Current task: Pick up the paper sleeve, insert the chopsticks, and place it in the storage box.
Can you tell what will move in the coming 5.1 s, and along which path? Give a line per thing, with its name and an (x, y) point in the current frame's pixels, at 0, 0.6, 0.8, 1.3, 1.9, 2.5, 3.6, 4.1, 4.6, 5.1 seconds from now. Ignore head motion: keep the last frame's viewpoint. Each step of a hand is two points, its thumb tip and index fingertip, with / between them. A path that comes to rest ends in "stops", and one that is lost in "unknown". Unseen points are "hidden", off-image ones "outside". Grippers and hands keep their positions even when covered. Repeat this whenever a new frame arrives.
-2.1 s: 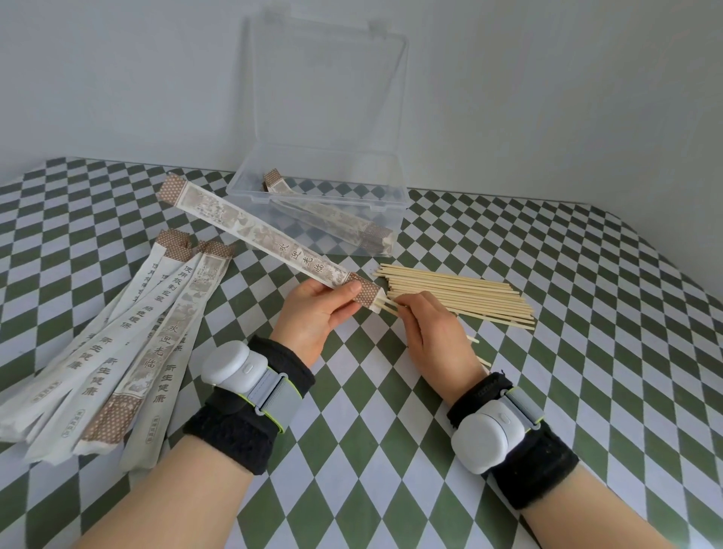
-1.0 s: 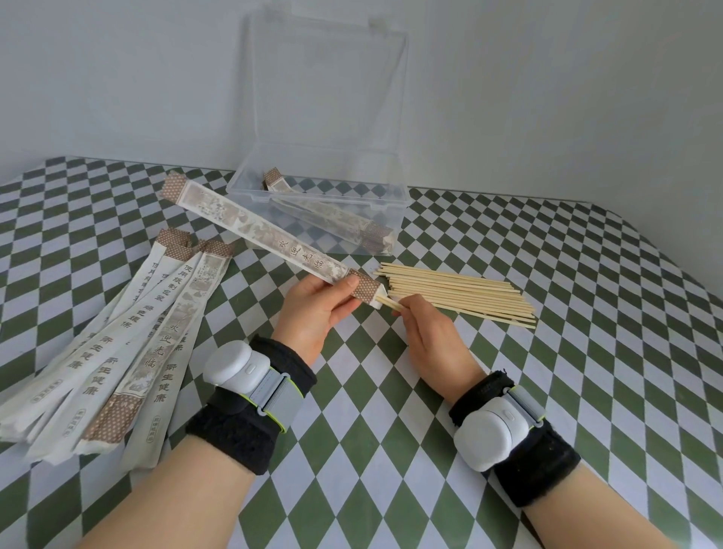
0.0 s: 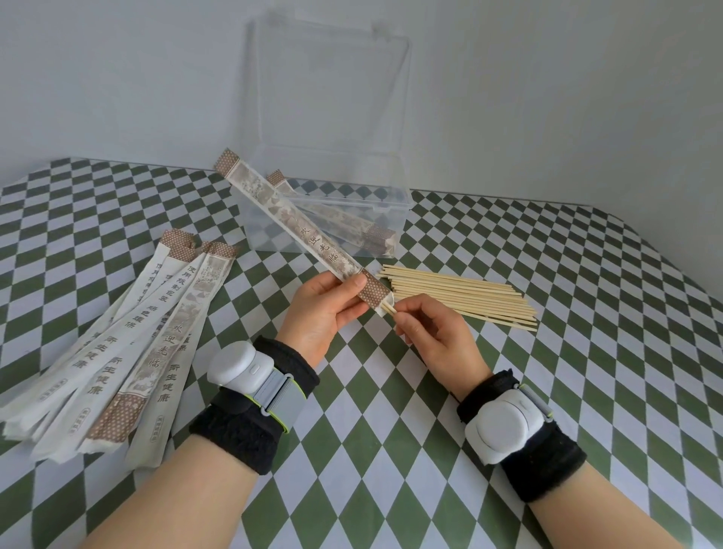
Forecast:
paper chopstick sleeve with brown ends: (303, 231) (313, 229) (316, 227) (289, 217) (324, 196) (333, 215) (333, 215) (333, 215) (333, 215) hidden
paper chopstick sleeve with brown ends: hidden hidden hidden hidden hidden hidden (180, 264) (266, 236) (330, 288) (319, 238)
left hand: (362, 275)/(368, 267) (372, 281)/(376, 273) (375, 284)/(380, 277) (360, 273)/(366, 269) (311, 263)/(321, 261) (308, 264)/(321, 261) (181, 268)/(174, 272) (283, 203)/(285, 201) (319, 259)/(330, 255) (352, 270)/(366, 266)
right hand: (395, 313)/(388, 313) (393, 315)/(389, 308) (391, 314)/(391, 309) (378, 292)/(376, 287) (376, 184)/(392, 205) (402, 205)/(392, 226) (395, 308)/(387, 312) (384, 303)/(372, 307) (372, 319)/(369, 307) (376, 317)/(375, 306)

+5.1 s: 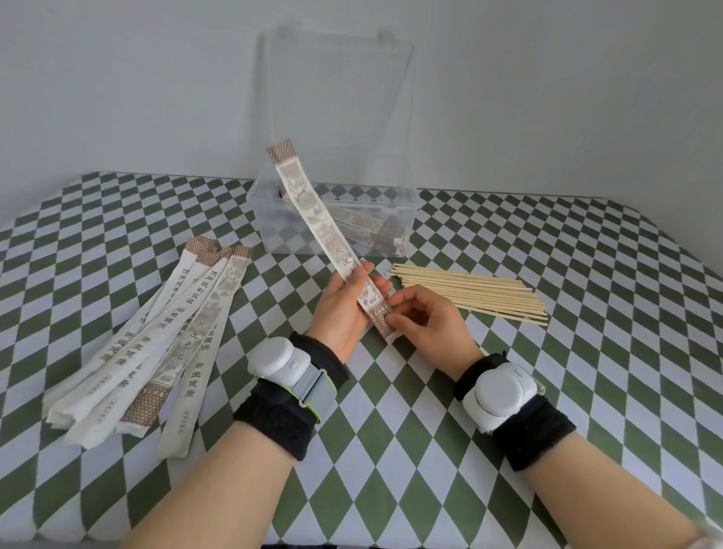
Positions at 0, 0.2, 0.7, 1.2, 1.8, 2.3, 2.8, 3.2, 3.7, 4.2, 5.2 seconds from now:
paper chopstick sleeve with brown ends: (330, 240) (339, 233) (298, 240) (295, 245) (283, 251) (278, 249) (315, 245) (306, 241) (297, 243) (297, 246) (325, 240)
pair of bamboo chopsticks: hidden hidden hidden (469, 306) (437, 321) (443, 325) (443, 322) (412, 300) (407, 297) (407, 297) (406, 303)
left hand: (363, 269)/(376, 265) (375, 279)/(388, 279) (357, 272)/(358, 266) (356, 273)/(357, 269) (342, 265)/(345, 262) (340, 262)/(343, 256) (378, 281)/(381, 271) (374, 274)/(376, 266) (367, 271)/(368, 263) (363, 271)/(363, 263) (375, 273)/(380, 267)
right hand: (386, 314)/(385, 303) (392, 308)/(391, 302) (453, 297)/(446, 291) (448, 297)/(446, 291) (407, 311)/(402, 307) (411, 313)/(407, 314) (409, 306)/(402, 284) (411, 301)/(414, 312) (418, 301)/(409, 302) (421, 301)/(417, 309) (413, 303)/(404, 310)

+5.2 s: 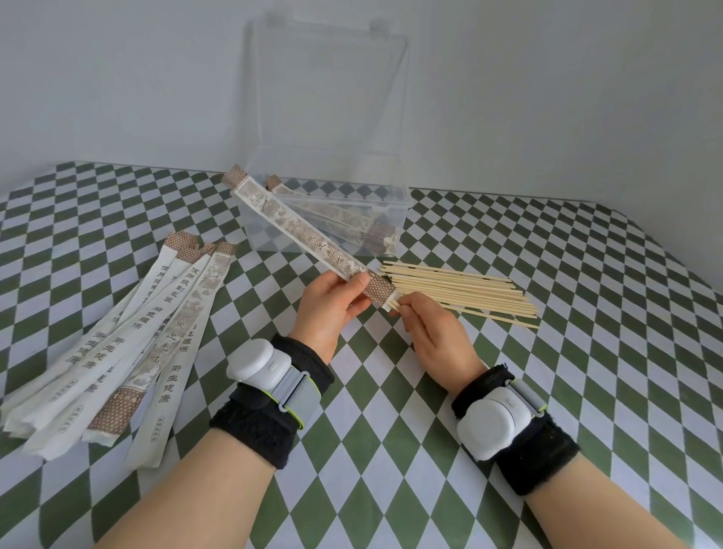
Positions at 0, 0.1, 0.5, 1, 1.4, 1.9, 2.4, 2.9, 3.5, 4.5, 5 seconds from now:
paper chopstick sleeve with brown ends: (312, 238) (310, 232) (312, 233) (303, 228) (333, 162) (328, 210) (328, 210) (328, 210) (328, 210) (328, 210) hidden
paper chopstick sleeve with brown ends: (168, 340) (168, 340) (168, 340) (168, 340) (168, 340) (168, 340) (168, 340) (171, 334) (190, 249) (319, 272) (285, 270)
left hand: (364, 273)/(369, 267) (367, 273)/(372, 266) (374, 275)/(377, 268) (374, 280)/(375, 269) (341, 261)/(347, 260) (327, 263)/(338, 258) (328, 260)/(334, 255) (190, 303)/(178, 294) (203, 217)/(208, 232) (325, 271)/(342, 267) (314, 270)/(314, 260)
right hand: (403, 305)/(394, 311) (402, 305)/(394, 311) (399, 302)/(402, 306) (394, 302)/(386, 282) (403, 206)/(399, 202) (357, 179)/(394, 216) (397, 250)/(395, 253) (397, 306)/(392, 305) (410, 308)/(407, 312) (390, 319)/(386, 337) (440, 295)/(434, 290)

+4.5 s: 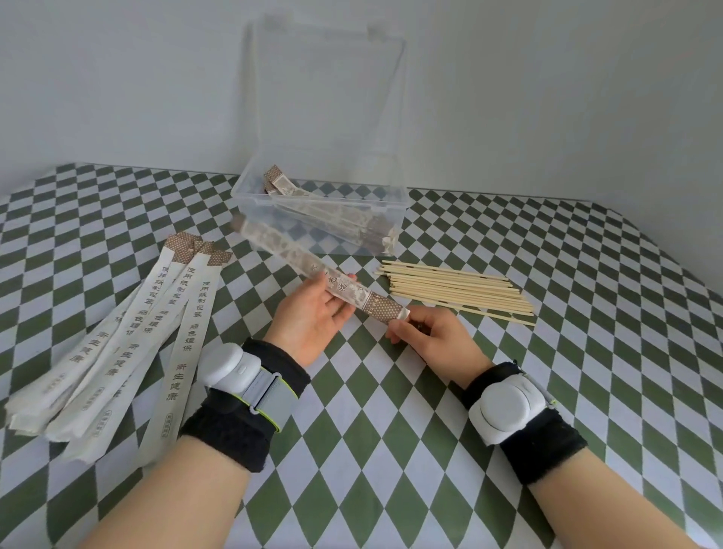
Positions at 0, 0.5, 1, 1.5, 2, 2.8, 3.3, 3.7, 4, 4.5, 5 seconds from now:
paper chopstick sleeve with brown ends: (320, 272) (286, 270) (285, 270) (281, 269) (262, 268) (281, 264) (283, 255) (250, 242) (262, 241) (269, 241) (268, 243)
pair of bamboo chopsticks: hidden hidden (457, 304) (422, 319) (425, 331) (424, 330) (423, 326) (393, 302) (380, 301) stops
left hand: (325, 271)/(342, 267) (315, 270)/(314, 260) (319, 271)/(314, 259) (316, 276)/(307, 257) (310, 272)/(291, 254) (324, 273)/(310, 249) (341, 280)/(340, 269) (333, 275)/(332, 263) (344, 279)/(346, 267) (343, 276)/(345, 264) (340, 275)/(341, 261)
right hand: (389, 318)/(385, 335) (438, 294)/(432, 289) (431, 292)/(434, 289) (386, 304)/(380, 299) (387, 316)/(377, 302) (386, 314)/(377, 302) (388, 313)/(381, 301) (397, 304)/(392, 296) (395, 306)/(387, 300) (397, 303)/(390, 300) (399, 301)/(394, 307)

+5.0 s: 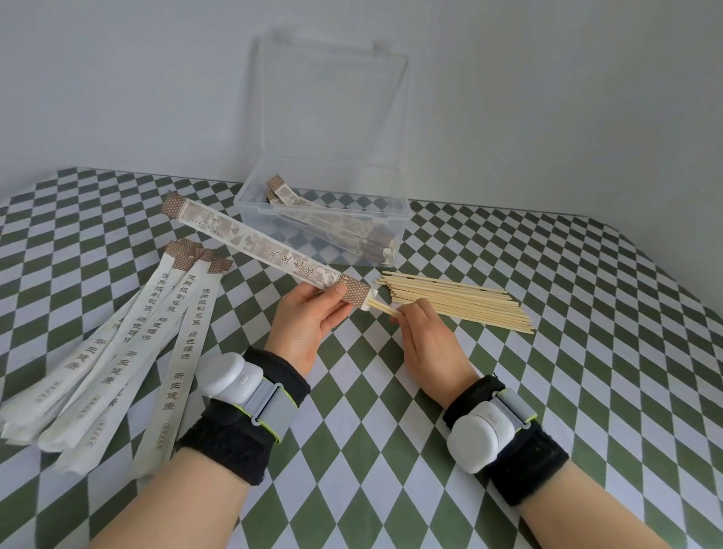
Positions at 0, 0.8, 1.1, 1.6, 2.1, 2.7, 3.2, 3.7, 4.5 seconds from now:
paper chopstick sleeve with brown ends: (269, 251) (295, 253) (306, 250) (306, 244) (335, 165) (330, 221) stops
paper chopstick sleeve with brown ends: (185, 355) (185, 355) (185, 355) (185, 355) (185, 355) (185, 355) (185, 355) (184, 359) (323, 299)
pair of bamboo chopsticks: (384, 308) (380, 320) (382, 323) hidden hidden hidden hidden hidden hidden
left hand: (341, 285)/(342, 271) (341, 280)/(347, 274) (352, 284)/(359, 280) (361, 292)/(367, 289) (337, 280)/(334, 267) (317, 278)/(322, 270) (288, 279)/(291, 272) (206, 327)/(190, 320) (305, 286)/(308, 272)
right hand: (399, 313)/(394, 318) (389, 322)/(368, 324) (384, 322)/(376, 332) (383, 322)/(378, 309) (404, 205)/(399, 209) (371, 188)/(398, 227) (395, 274)/(390, 291) (399, 320)/(390, 332) (401, 308)/(378, 321)

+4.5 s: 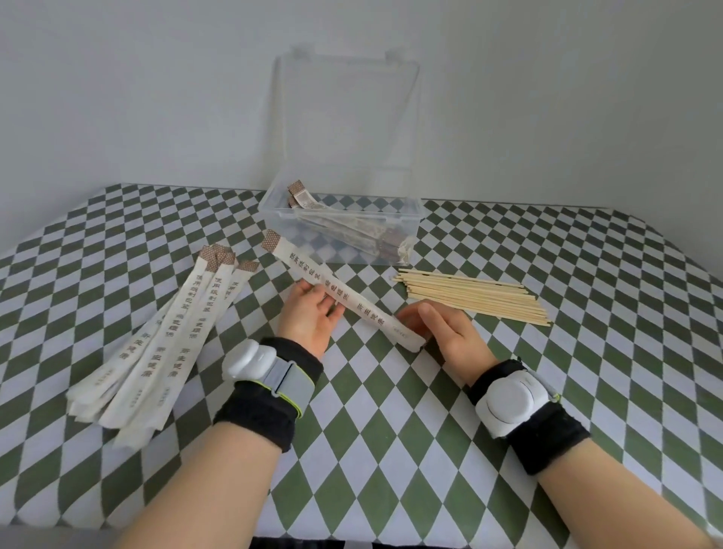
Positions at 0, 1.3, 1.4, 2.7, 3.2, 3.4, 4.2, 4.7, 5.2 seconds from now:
paper chopstick sleeve with brown ends: (341, 292) (301, 258) (300, 258) (285, 268) (283, 268) (293, 262) stops
pair of bamboo chopsticks: hidden hidden hidden (443, 331) (446, 329) (443, 327) (409, 307) (403, 302) (401, 299)
left hand: (326, 284)/(329, 270) (342, 273)/(350, 272) (340, 272)/(346, 271) (324, 275)/(328, 274) (322, 273)/(328, 272) (332, 272)/(335, 271) (349, 278)/(347, 266) (343, 274)/(344, 267) (337, 272)/(340, 264)
right hand: (416, 301)/(395, 314) (452, 304)/(448, 303) (456, 305)/(450, 306) (411, 311)/(405, 310) (411, 326)/(397, 314) (410, 325)/(397, 311) (417, 308)/(413, 310) (421, 305)/(420, 314) (425, 305)/(420, 313)

